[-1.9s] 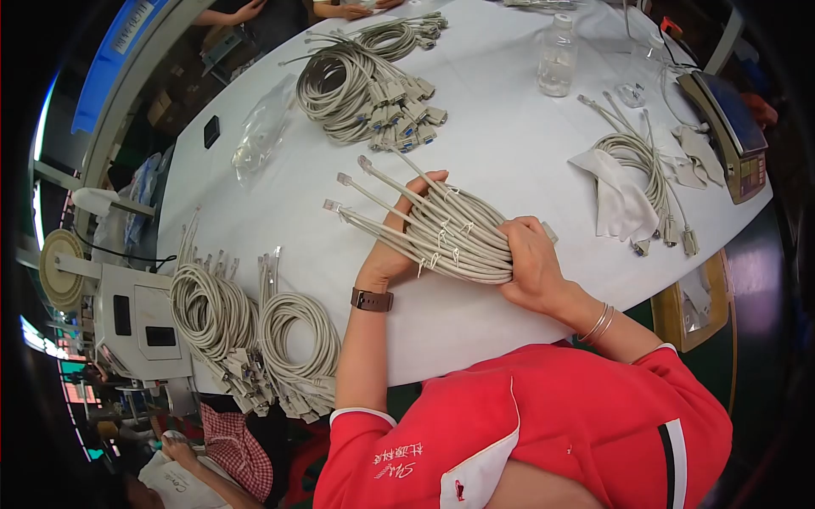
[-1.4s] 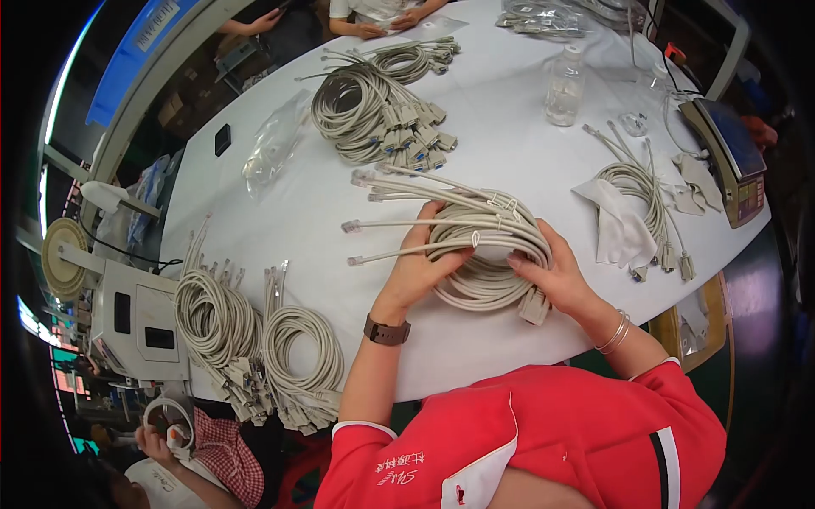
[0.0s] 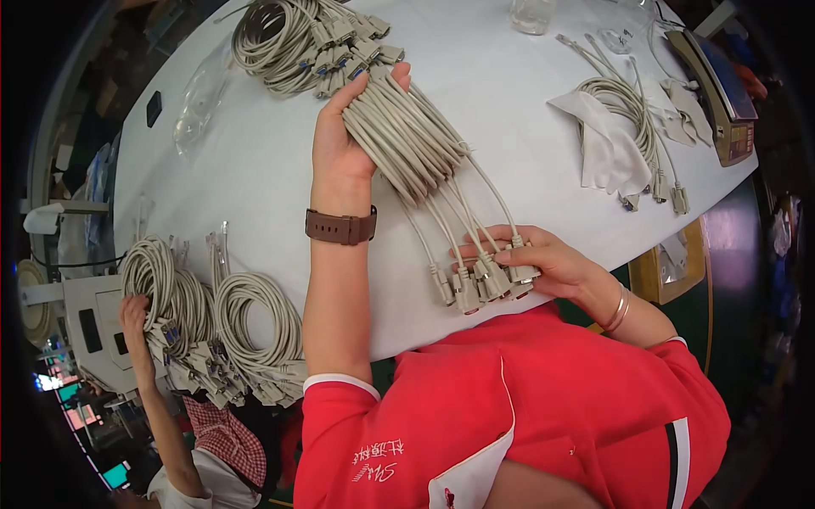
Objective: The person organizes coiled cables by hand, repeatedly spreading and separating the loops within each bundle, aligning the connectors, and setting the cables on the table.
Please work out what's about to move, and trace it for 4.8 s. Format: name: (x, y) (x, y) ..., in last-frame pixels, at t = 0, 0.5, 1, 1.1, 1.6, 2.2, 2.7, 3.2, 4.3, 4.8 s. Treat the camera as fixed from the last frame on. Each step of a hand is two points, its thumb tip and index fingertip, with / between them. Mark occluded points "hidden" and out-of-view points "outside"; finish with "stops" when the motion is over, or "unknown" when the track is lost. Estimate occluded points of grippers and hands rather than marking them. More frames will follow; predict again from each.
bundle of coiled grey cables: (410, 143) (420, 143) (423, 138) (423, 142) (414, 138) (420, 161) (455, 223) (442, 209) (426, 205) (424, 201)
left hand: (360, 76)/(389, 68) (378, 72)/(402, 66) (375, 62)/(402, 58) (372, 69)/(410, 63) (392, 82)/(407, 72) (454, 183)/(462, 151) (487, 292)/(495, 270) (492, 275)/(491, 236) (408, 244)/(415, 220) (418, 236)/(423, 211)
right hand: (501, 259)/(471, 239) (498, 299)/(481, 263) (521, 260)/(511, 210) (521, 235)/(520, 182) (496, 265)/(488, 216) (513, 256)/(506, 222) (501, 284)/(485, 280) (476, 231)/(459, 241) (546, 145)/(518, 163) (513, 133)/(484, 147)

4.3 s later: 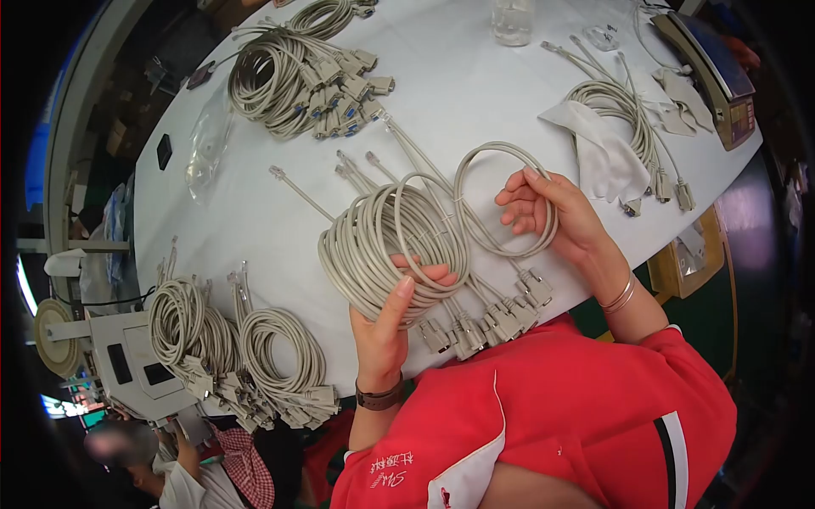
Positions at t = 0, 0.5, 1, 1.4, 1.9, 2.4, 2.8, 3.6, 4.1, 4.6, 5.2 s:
bundle of coiled grey cables: (420, 242) (416, 241) (396, 254) (397, 250) (403, 240) (421, 239) (413, 237) (404, 251) (420, 243) (397, 248) (411, 237)
left hand: (405, 281)/(412, 257) (413, 274)/(417, 249) (366, 290)/(364, 268) (406, 286)/(398, 261) (433, 276)/(420, 251) (384, 282)/(373, 258) (427, 272)/(419, 249) (396, 289)/(387, 270) (368, 290)/(360, 272) (405, 287)/(403, 271) (410, 268)/(399, 247)
right hand: (534, 166)/(508, 188) (495, 164)/(469, 181) (487, 196)/(468, 216) (447, 224)/(435, 220) (458, 233)/(440, 244) (521, 175)/(500, 188) (460, 265)/(452, 259) (447, 281)/(444, 267) (500, 217)/(490, 213) (431, 298)/(436, 285) (453, 265)/(450, 255)

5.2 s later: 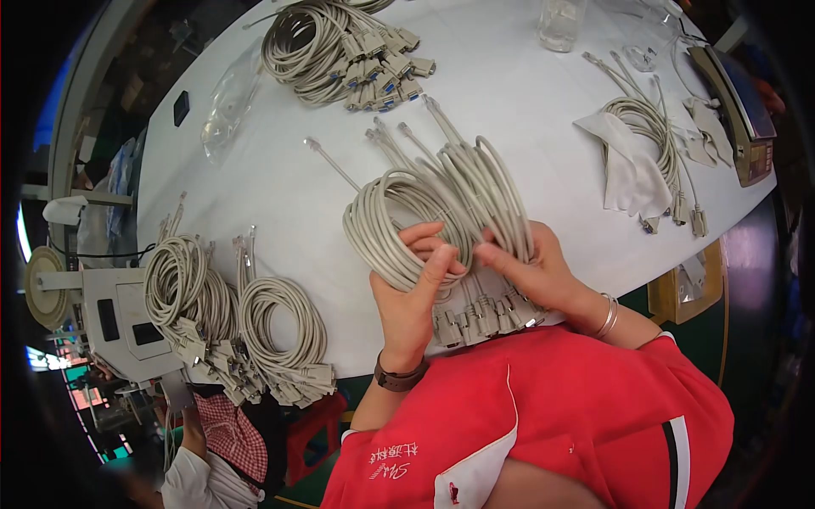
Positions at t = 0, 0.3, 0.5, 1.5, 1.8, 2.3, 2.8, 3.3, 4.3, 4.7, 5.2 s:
bundle of coiled grey cables: (446, 219) (447, 222) (430, 221) (461, 212) (429, 217) (456, 216) (451, 213) (451, 208) (473, 200) (476, 197) (479, 198)
left hand: (443, 250)/(432, 228) (388, 254)/(396, 234) (437, 254)/(435, 234) (373, 263)/(375, 245) (446, 252)/(445, 236) (393, 251)/(393, 233) (387, 240)/(391, 226) (391, 232)/(390, 213) (400, 225)/(400, 217) (362, 245)/(370, 234) (356, 256)/(366, 238)
right hand: (484, 252)/(480, 243) (512, 229)/(501, 217) (466, 268)/(464, 241) (558, 184)/(543, 177) (464, 266)/(464, 248) (532, 197)/(521, 196) (532, 193)/(520, 192) (511, 203)/(499, 193) (535, 186)/(522, 184) (542, 187)/(530, 186) (540, 198)/(530, 196)

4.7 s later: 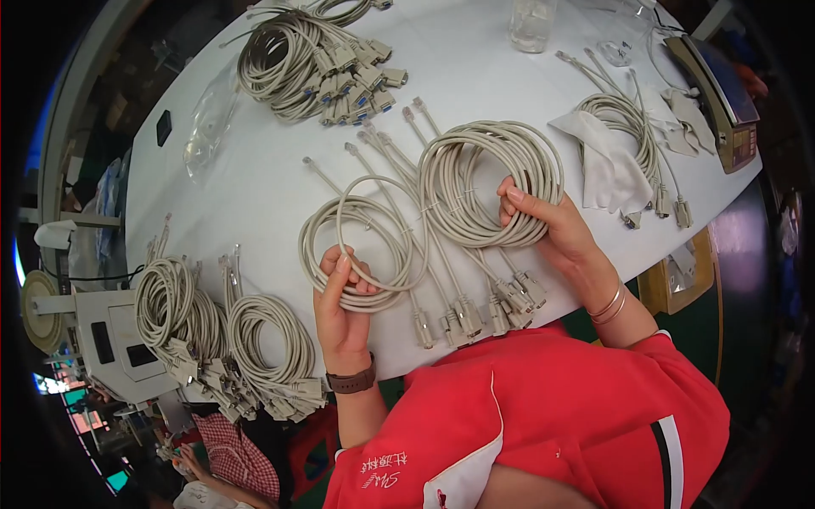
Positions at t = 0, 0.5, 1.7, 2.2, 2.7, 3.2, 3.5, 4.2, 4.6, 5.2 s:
bundle of coiled grey cables: (448, 206) (452, 206) (425, 216) (431, 209) (452, 202) (444, 136) (451, 128) (466, 189) (474, 237) (486, 230)
left hand: (340, 259)/(347, 248) (335, 270)/(345, 252) (345, 263)/(350, 246) (407, 253)/(415, 240) (388, 232)/(366, 206) (489, 269)/(497, 230) (479, 281)/(504, 223) (381, 224)/(370, 192) (480, 257)/(493, 200) (528, 270)/(542, 223)
right hand: (515, 191)/(503, 191) (513, 202)/(504, 201) (478, 232)/(471, 218) (460, 263)/(451, 238) (463, 224)/(447, 211) (431, 38)/(401, 44) (452, 36)/(417, 59) (460, 239)/(437, 218) (481, 313)/(459, 295) (495, 320)/(472, 310)

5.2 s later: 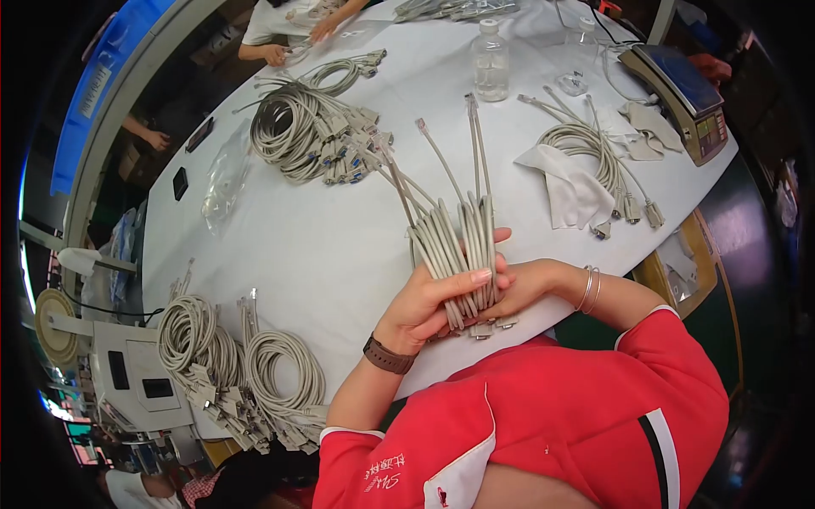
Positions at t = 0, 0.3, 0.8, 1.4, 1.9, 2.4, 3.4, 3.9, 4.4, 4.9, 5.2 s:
bundle of coiled grey cables: (456, 252) (453, 245) (474, 271) (467, 287) (478, 278) (441, 256) (397, 254) (390, 248) (383, 250) (388, 233) (391, 231)
left hand: (485, 273)/(499, 239) (464, 241)/(487, 243) (499, 287)/(538, 287) (411, 174)/(426, 137) (333, 145)/(366, 135) (288, 157)/(344, 133) (414, 265)/(410, 239) (404, 249)/(398, 232) (384, 249)/(382, 234) (366, 199)/(375, 197) (366, 194)/(379, 190)
right hand: (476, 330)/(457, 325) (520, 238)/(508, 199) (463, 288)/(410, 253) (452, 284)/(420, 252) (437, 290)/(420, 269) (441, 224)/(429, 205) (433, 273)/(423, 229) (422, 269)/(411, 238) (422, 248)/(434, 242) (407, 244)/(402, 228) (408, 207)/(409, 206)

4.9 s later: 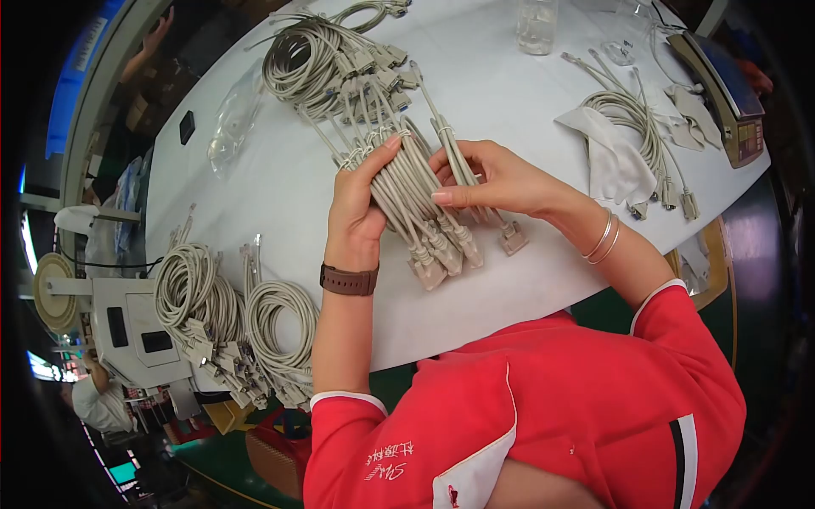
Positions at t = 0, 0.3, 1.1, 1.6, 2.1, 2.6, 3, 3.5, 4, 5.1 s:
bundle of coiled grey cables: (414, 181) (419, 179) (428, 194) (433, 199) (433, 200) (429, 203) (415, 203) (423, 193) (436, 194) (391, 183)
left hand: (392, 140)/(401, 138) (392, 133)/(407, 131) (405, 208)/(404, 184) (370, 225)/(377, 198) (377, 222)/(380, 207) (348, 237)/(363, 220) (382, 215)/(390, 203) (378, 220)/(390, 206) (363, 241)/(376, 225) (354, 158)/(374, 123)
right hand: (438, 195)/(430, 175) (443, 153)/(443, 152) (466, 192)/(458, 172) (497, 169)/(494, 163) (478, 177)/(474, 168) (484, 181)/(479, 174) (436, 222)/(431, 198) (445, 212)/(442, 190) (473, 190)/(470, 175) (467, 171)/(461, 128)

